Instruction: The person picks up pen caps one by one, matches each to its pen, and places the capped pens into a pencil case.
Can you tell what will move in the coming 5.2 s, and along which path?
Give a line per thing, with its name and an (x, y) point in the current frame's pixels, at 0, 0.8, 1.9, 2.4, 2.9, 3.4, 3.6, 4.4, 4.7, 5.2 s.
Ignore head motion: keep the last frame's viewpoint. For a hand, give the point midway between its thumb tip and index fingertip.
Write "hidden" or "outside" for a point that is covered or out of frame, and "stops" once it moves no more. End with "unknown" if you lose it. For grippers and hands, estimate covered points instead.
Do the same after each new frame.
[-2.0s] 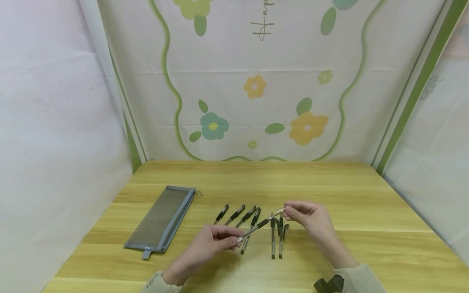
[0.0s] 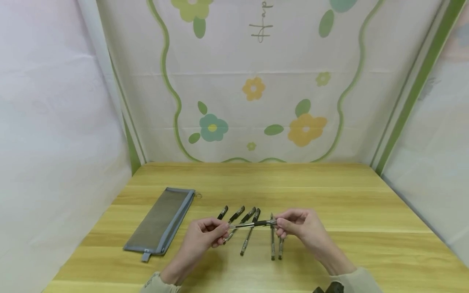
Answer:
clear gel pen with black grip: (251, 225) (252, 225) (261, 224) (262, 222) (263, 225) (263, 227) (264, 227) (264, 220) stops
clear pen cap with black clip: (270, 222) (271, 223) (279, 214) (273, 208) stops
left hand: (229, 230) (231, 232) (245, 236) (253, 243) (256, 248) (257, 252) (256, 251) (262, 240) (266, 238) (275, 237)
right hand: (277, 224) (278, 225) (286, 213) (276, 205) (271, 208) (268, 209) (268, 209) (285, 207) (299, 212) (300, 225)

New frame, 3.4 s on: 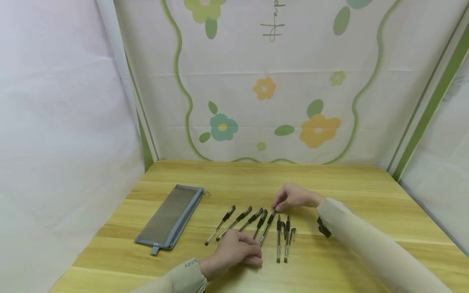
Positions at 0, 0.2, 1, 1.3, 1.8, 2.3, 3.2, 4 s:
clear gel pen with black grip: (278, 239) (278, 239) (278, 239) (278, 239) (278, 239) (279, 236) (278, 234) (274, 230)
left hand: (262, 253) (260, 253) (267, 242) (271, 240) (281, 240) (278, 244) (271, 250) (265, 242)
right hand: (275, 211) (275, 211) (293, 210) (307, 216) (307, 229) (309, 230) (308, 230) (305, 224)

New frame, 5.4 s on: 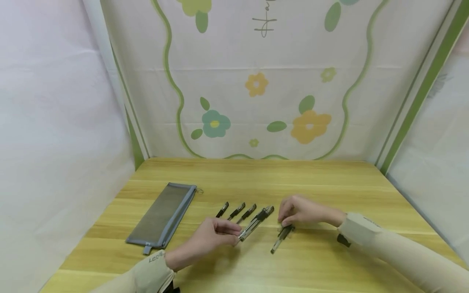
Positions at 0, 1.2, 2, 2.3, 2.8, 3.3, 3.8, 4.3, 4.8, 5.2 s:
clear gel pen with black grip: (253, 224) (247, 216) (249, 212) (257, 218) (264, 221) (271, 216) (273, 213) (269, 218) stops
clear pen cap with black clip: (281, 229) (285, 204) (294, 206) (293, 210) (288, 212) (290, 213) (295, 212) (291, 216) stops
left hand: (240, 238) (235, 230) (237, 225) (241, 230) (245, 233) (249, 220) (250, 219) (247, 225) stops
right hand: (281, 227) (290, 205) (303, 204) (302, 205) (298, 210) (299, 210) (305, 210) (301, 214) (299, 217) (298, 219)

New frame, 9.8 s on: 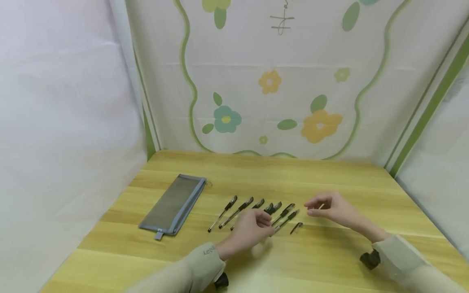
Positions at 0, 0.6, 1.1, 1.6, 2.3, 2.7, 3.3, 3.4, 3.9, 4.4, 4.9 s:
clear gel pen with black grip: (285, 222) (285, 222) (286, 224) (287, 223) (287, 224) (284, 220) (267, 214) (266, 213) (264, 215) (263, 215) (259, 205)
clear pen cap with black clip: (297, 227) (297, 227) (297, 227) (297, 227) (297, 227) (297, 227) (298, 227) (298, 227) (298, 226) (296, 225) (306, 203)
left hand: (275, 228) (280, 232) (277, 232) (277, 233) (273, 231) (270, 230) (252, 225) (250, 225) (247, 227) (246, 228) (245, 218)
right hand: (309, 211) (313, 221) (312, 222) (310, 225) (311, 228) (311, 227) (304, 228) (303, 228) (301, 229) (303, 228) (313, 206)

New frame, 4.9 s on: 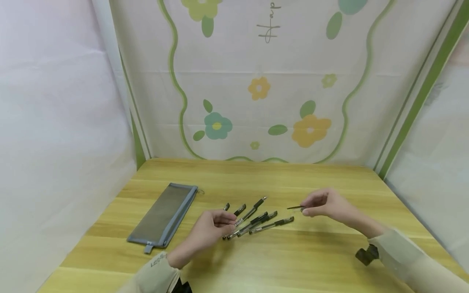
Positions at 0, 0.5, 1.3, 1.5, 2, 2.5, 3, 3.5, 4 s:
clear gel pen with black grip: (250, 212) (252, 210) (264, 227) (266, 229) (266, 230) (267, 229) (263, 213) (267, 217) (270, 231)
clear pen cap with black clip: (297, 208) (308, 208) (294, 211) (294, 211) (292, 212) (290, 219) (285, 212) (290, 218) (292, 233)
left hand: (236, 226) (239, 229) (247, 244) (248, 247) (248, 247) (247, 240) (238, 214) (242, 216) (245, 230)
right hand: (304, 212) (315, 212) (301, 215) (301, 216) (299, 217) (297, 221) (293, 216) (298, 221) (300, 236)

